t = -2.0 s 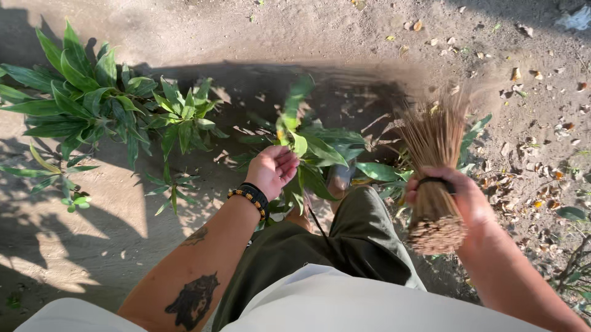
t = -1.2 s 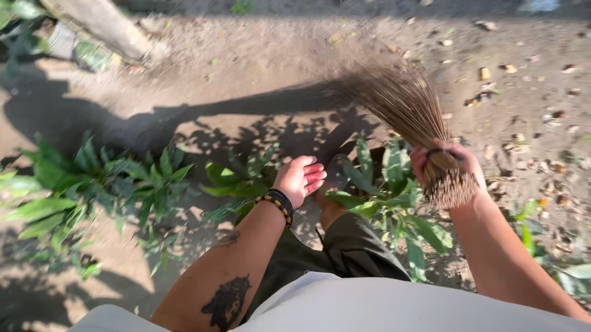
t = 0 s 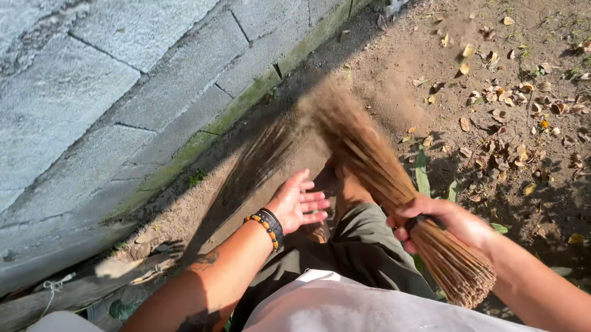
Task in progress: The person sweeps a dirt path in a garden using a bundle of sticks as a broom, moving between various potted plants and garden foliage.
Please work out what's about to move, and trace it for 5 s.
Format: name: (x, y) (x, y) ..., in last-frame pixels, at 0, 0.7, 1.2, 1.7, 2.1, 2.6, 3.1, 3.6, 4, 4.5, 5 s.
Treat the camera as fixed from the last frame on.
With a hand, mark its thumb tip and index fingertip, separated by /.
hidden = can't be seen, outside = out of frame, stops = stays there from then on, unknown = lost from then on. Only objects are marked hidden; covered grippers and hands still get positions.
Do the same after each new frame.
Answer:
stick bundle broom: (397, 194) (531, 43) (557, 5) (396, 174) (368, 116) (349, 151) (342, 195) (328, 186) (496, 63) (500, 98) (567, 151)
left hand: (306, 173)/(313, 186) (425, 71)/(403, 96) (473, 24)/(447, 54) (423, 179)/(365, 190) (367, 129)/(355, 129) (309, 172)/(292, 169) (337, 202)/(330, 206) (281, 191)/(272, 187) (485, 84)/(477, 87) (503, 106)/(494, 110) (566, 158)/(549, 156)
right hand: (404, 208)/(395, 214) (525, 51)/(517, 58) (539, 10)/(542, 13) (365, 202)/(338, 201) (368, 101)/(359, 101) (302, 146)/(292, 143) (339, 182)/(335, 179) (292, 151)/(286, 147) (488, 50)/(477, 51) (508, 79)/(501, 77) (561, 136)/(555, 140)

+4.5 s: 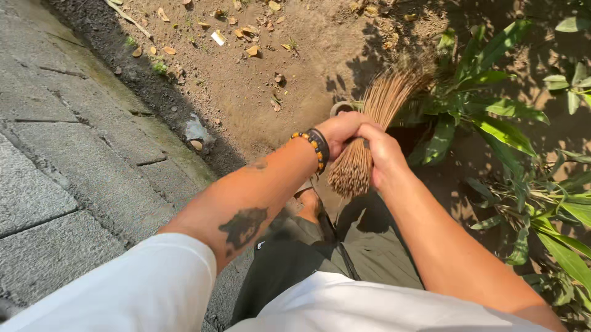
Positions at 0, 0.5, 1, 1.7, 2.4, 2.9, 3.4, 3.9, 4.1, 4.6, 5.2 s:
stick bundle broom: (371, 129) (435, 59) outside outside (223, 18) outside outside outside outside outside outside
left hand: (379, 123)/(381, 130) (444, 60)/(439, 75) outside outside/(391, 8) (223, 72)/(243, 81) (157, 56)/(179, 62) (91, 54)/(121, 55) outside outside outside outside
right hand: (356, 129)/(347, 127) (422, 72)/(420, 69) outside (394, 23)/outside (258, 33)/(247, 18) (109, 7)/outside (59, 11)/(67, 22) outside outside outside outside

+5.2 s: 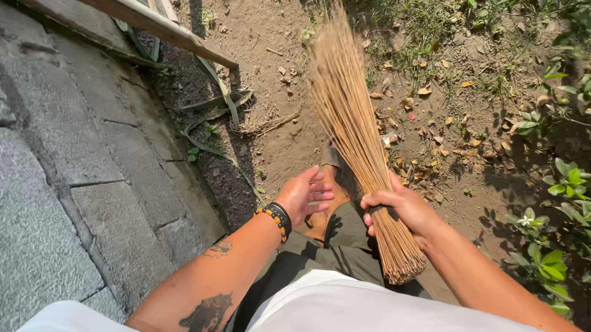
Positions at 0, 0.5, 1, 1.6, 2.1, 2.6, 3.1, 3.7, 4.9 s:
stick bundle broom: (365, 157) (432, 37) (350, 205) outside (293, 166) (368, 38) (366, 182) (369, 201) (462, 134)
left hand: (313, 169)/(323, 179) (370, 46)/(366, 68) (335, 169)/(314, 198) (309, 19)/(293, 41) (277, 180)/(269, 183) (331, 87)/(327, 97) (351, 193)/(347, 198) (346, 224)/(334, 225) (425, 141)/(443, 157)
right hand: (369, 196)/(369, 175) (420, 64)/(425, 58) (292, 226)/(316, 240) (280, 21)/(276, 31) (277, 145)/(274, 143) (319, 68)/(324, 67) (347, 180)/(352, 174) (333, 184)/(332, 194) (452, 122)/(445, 121)

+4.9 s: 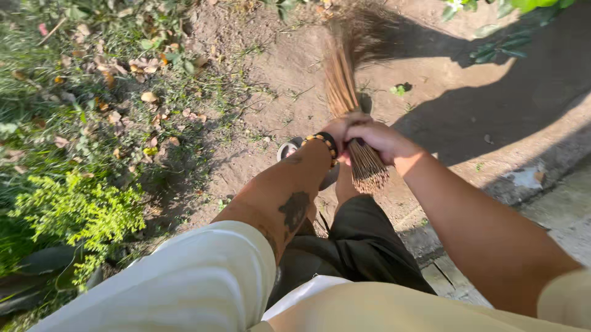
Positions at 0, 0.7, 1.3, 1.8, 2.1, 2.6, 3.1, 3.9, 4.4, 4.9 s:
stick bundle broom: (349, 111) (507, 71) (422, 57) (331, 26) (340, 46) (189, 119) (124, 169) (97, 216) (39, 213) (7, 192)
left hand: (355, 143)/(371, 119) (513, 96)/(510, 107) (448, 77)/(446, 85) (323, 56)/(324, 76) (327, 93)/(336, 104) (202, 141)/(230, 141) (154, 167)/(173, 170) (139, 217)/(151, 215) (60, 204)/(73, 201) (35, 179)/(54, 177)
right hand: (346, 137)/(341, 141) (485, 96)/(488, 96) (428, 108)/(427, 69) (338, 48)/(342, 6) (359, 98)/(354, 63) (228, 170)/(241, 148) (165, 206)/(171, 168) (125, 266)/(140, 236) (67, 245)/(75, 205) (34, 211)/(42, 190)

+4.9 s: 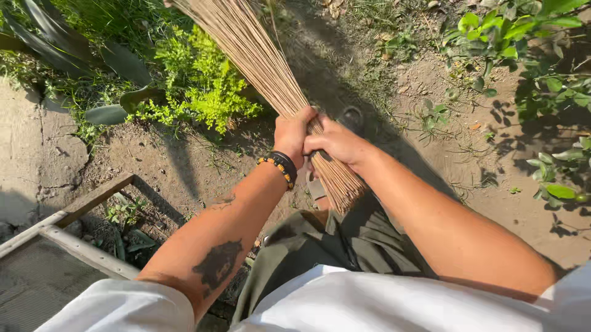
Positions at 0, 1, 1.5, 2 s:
stick bundle broom: (286, 97) (413, 52) outside (393, 33)
left hand: (311, 111)/(314, 116) (427, 99)/(421, 116) outside (356, 4)/(346, 40)
right hand: (305, 144)/(302, 120) (376, 104)/(393, 113) outside (368, 36)/(360, 41)

